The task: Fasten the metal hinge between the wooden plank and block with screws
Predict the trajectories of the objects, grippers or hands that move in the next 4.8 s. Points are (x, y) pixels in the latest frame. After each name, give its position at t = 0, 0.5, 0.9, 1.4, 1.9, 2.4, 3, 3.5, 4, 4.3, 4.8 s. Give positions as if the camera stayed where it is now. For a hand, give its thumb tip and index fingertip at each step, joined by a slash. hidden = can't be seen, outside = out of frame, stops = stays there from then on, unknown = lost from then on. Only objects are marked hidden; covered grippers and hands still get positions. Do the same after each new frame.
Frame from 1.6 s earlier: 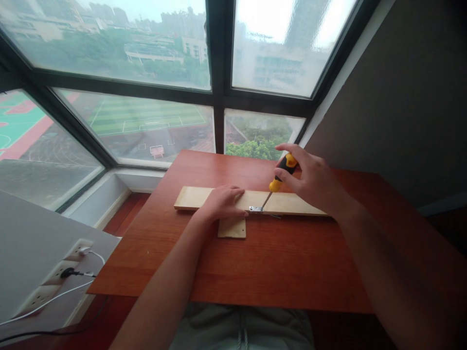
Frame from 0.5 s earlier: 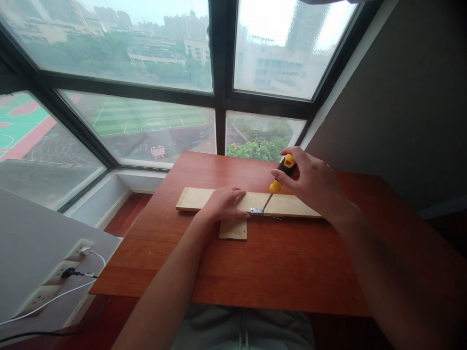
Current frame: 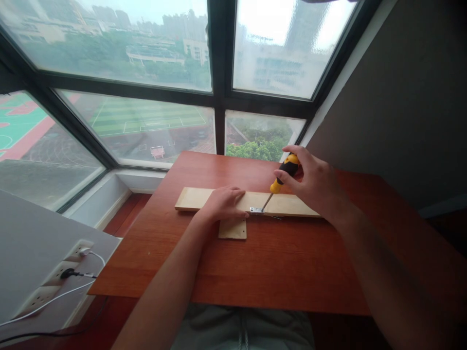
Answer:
right hand: (277, 172)/(282, 152) (278, 171)/(282, 151) (281, 174)/(276, 153) (277, 174)/(272, 155) (274, 166)/(270, 146) (279, 168)/(271, 150) (267, 166)/(284, 158) (276, 169)/(280, 150) (275, 171)/(271, 150) (271, 168)/(275, 148) (272, 167)/(278, 153)

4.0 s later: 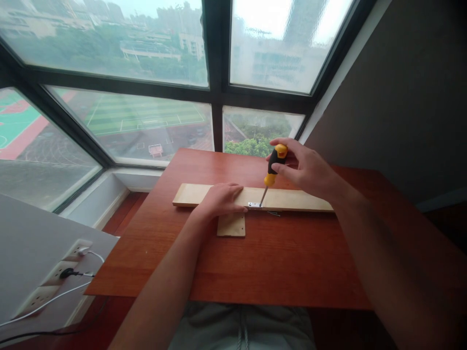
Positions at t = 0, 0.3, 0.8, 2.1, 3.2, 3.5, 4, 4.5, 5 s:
right hand: (273, 167)/(269, 146) (269, 164)/(273, 143) (270, 163)/(277, 149) (271, 161)/(268, 143) (267, 165)/(270, 150) (267, 172)/(264, 153) (267, 177)/(274, 161) (269, 166)/(275, 152) (258, 166)/(265, 150)

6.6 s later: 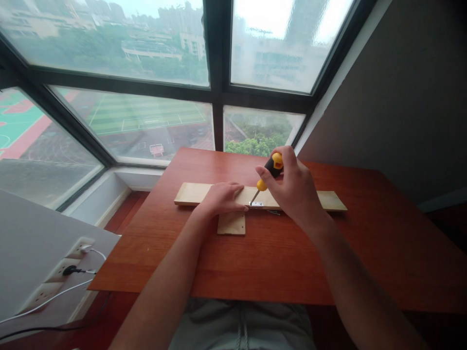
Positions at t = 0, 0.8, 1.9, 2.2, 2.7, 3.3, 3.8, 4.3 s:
right hand: (261, 170)/(269, 159) (258, 165)/(265, 156) (258, 163)/(264, 149) (257, 164)/(261, 151) (266, 164)/(263, 145) (258, 165)/(261, 144) (262, 166)/(263, 149) (258, 163)/(271, 154)

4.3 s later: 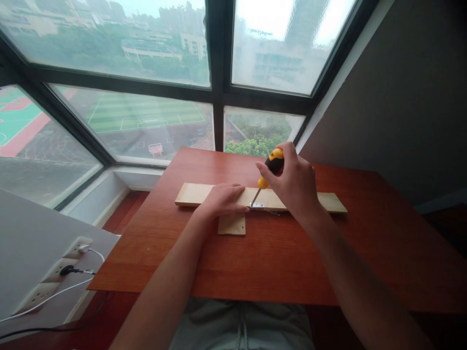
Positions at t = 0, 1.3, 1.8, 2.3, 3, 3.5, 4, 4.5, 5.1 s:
yellow and black screwdriver: (266, 178) (266, 179) (263, 178) (264, 162) (295, 183) (303, 192) (294, 203) stops
left hand: (250, 210)/(245, 196) (250, 210)/(241, 198) (250, 210)/(244, 197) (249, 211)/(244, 198) (243, 202)/(243, 188) (239, 205)/(240, 185) (228, 226)/(223, 209) (227, 227)/(220, 208) (230, 231)/(224, 207)
right hand: (259, 163)/(272, 155) (262, 173)/(267, 152) (258, 171)/(269, 150) (259, 153)/(266, 136) (304, 191)/(298, 189) (280, 203)/(281, 204) (279, 211)/(279, 213) (282, 207)/(281, 207) (285, 208)/(285, 207)

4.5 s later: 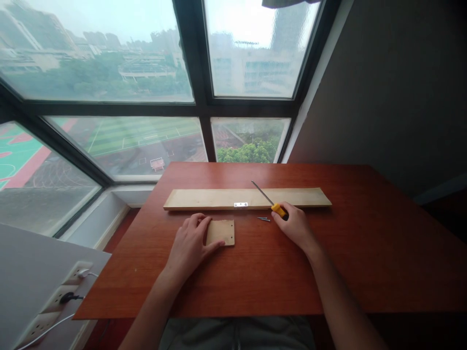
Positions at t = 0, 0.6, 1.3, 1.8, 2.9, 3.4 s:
yellow and black screwdriver: (277, 207) (277, 208) (275, 212) (270, 214) stops
small square wooden block: (220, 232) (225, 232) (232, 229) (234, 230) (232, 226) (226, 227)
small metal screw: (263, 219) (263, 219) (263, 219) (263, 219) (252, 213) hidden
left hand: (220, 239)/(213, 219) (224, 242)/(216, 218) (228, 232)/(226, 212) (229, 228)/(227, 213) (230, 224)/(230, 221) (226, 223)/(227, 221)
right hand: (274, 212)/(274, 212) (278, 213)/(279, 211) (277, 215)/(282, 210) (272, 218)/(269, 224) (262, 214)/(262, 217) (252, 214)/(254, 217)

